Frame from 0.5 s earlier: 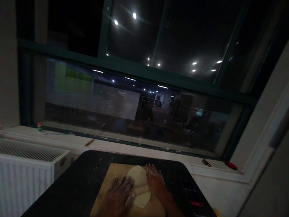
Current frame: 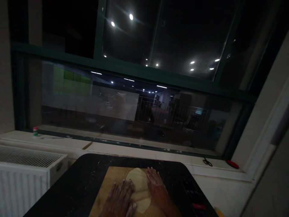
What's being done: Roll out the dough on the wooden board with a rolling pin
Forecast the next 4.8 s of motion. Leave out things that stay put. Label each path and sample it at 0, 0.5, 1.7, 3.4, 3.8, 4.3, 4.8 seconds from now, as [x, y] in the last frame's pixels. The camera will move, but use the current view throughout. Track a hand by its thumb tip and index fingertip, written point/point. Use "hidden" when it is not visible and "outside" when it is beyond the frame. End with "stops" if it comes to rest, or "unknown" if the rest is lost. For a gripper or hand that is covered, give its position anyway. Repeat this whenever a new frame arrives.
wooden rolling pin: [140, 195] [139, 193] [139, 180] [146, 195] [144, 183] [146, 185] [144, 197]
left hand: [132, 202]/[135, 187] [132, 204]/[137, 187] [130, 188]/[133, 180] [133, 195]/[141, 185] [136, 178]/[140, 172] [136, 182]/[140, 173] [135, 194]/[143, 184]
right hand: [148, 182]/[145, 173] [149, 178]/[144, 170] [144, 163]/[141, 162] [158, 201]/[154, 189] [153, 174]/[149, 169] [154, 180]/[151, 173] [153, 196]/[150, 184]

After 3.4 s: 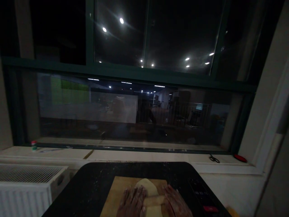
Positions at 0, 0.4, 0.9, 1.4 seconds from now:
wooden rolling pin: [153, 201] [150, 188] [151, 190] [150, 203]
left hand: [140, 202]/[146, 191] [141, 184]/[145, 177] [141, 188]/[144, 178] [140, 201]/[148, 190]
right hand: [166, 206]/[161, 194] [158, 178]/[154, 172] [160, 184]/[156, 176] [160, 201]/[157, 189]

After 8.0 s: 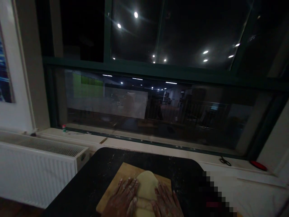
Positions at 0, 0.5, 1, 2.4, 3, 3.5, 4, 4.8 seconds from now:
wooden rolling pin: [144, 204] [149, 181] [151, 177] [153, 172] [148, 182] [148, 183] [153, 175] [147, 190]
left hand: [134, 199]/[140, 184] [144, 166]/[147, 163] [148, 162]/[149, 161] [151, 159]/[151, 159] [141, 172]/[145, 165] [143, 173]/[148, 166] [150, 162]/[152, 158] [141, 182]/[147, 173]
right hand: [154, 202]/[153, 189] [161, 177]/[159, 171] [165, 177]/[163, 170] [165, 171]/[164, 166] [156, 186]/[157, 179] [157, 184]/[157, 178] [165, 173]/[163, 168] [159, 196]/[154, 187]

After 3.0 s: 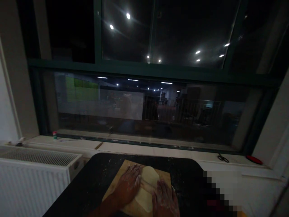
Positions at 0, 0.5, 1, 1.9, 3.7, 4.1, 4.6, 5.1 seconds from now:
wooden rolling pin: [147, 187] [147, 189] [152, 179] [146, 196] [144, 195] [143, 213] [146, 196] [144, 210]
left hand: [139, 178]/[144, 169] [141, 178]/[146, 170] [148, 165]/[151, 160] [139, 189]/[145, 178] [135, 184]/[138, 172] outside/[134, 199] [134, 186]/[137, 176] [130, 215]/[136, 196]
right hand: [155, 191]/[157, 183] [157, 188]/[157, 181] [165, 175]/[163, 170] [159, 202]/[154, 192] [157, 185]/[154, 173] [159, 209]/[156, 194] [157, 185]/[154, 175] [158, 200]/[155, 188]

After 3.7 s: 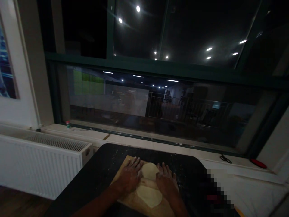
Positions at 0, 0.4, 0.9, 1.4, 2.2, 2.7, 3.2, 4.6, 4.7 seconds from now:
wooden rolling pin: [149, 183] [148, 197] [150, 184] [149, 195] [153, 179] [150, 184] [150, 184] [150, 181] [152, 173]
left hand: [140, 172]/[144, 163] [137, 200]/[141, 184] [140, 174]/[142, 166] [137, 197]/[142, 182] [146, 161]/[149, 160] [141, 170]/[145, 163] [142, 174]/[147, 164] [144, 169]/[147, 164] [147, 159]/[149, 159]
right hand: [160, 176]/[158, 165] [162, 195]/[159, 183] [160, 176]/[158, 167] [161, 189]/[158, 178] [164, 168]/[163, 165] [162, 180]/[162, 171] [160, 182]/[159, 176] [162, 177]/[158, 171] [164, 170]/[161, 166]

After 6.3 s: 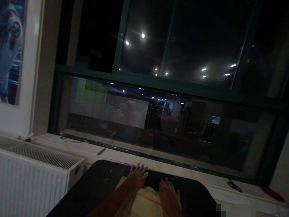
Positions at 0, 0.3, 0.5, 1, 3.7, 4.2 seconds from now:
wooden rolling pin: [149, 195] [149, 206] [147, 216] outside outside [154, 208]
left hand: [145, 176]/[148, 170] [141, 190]/[146, 179] [136, 207]/[143, 193] [141, 204]/[147, 192] [140, 211]/[149, 196] [144, 194]/[148, 184]
right hand: [164, 192]/[160, 183] [162, 204]/[159, 194] outside/[157, 208] [163, 204]/[161, 195] outside/[163, 214] [165, 196]/[161, 186]

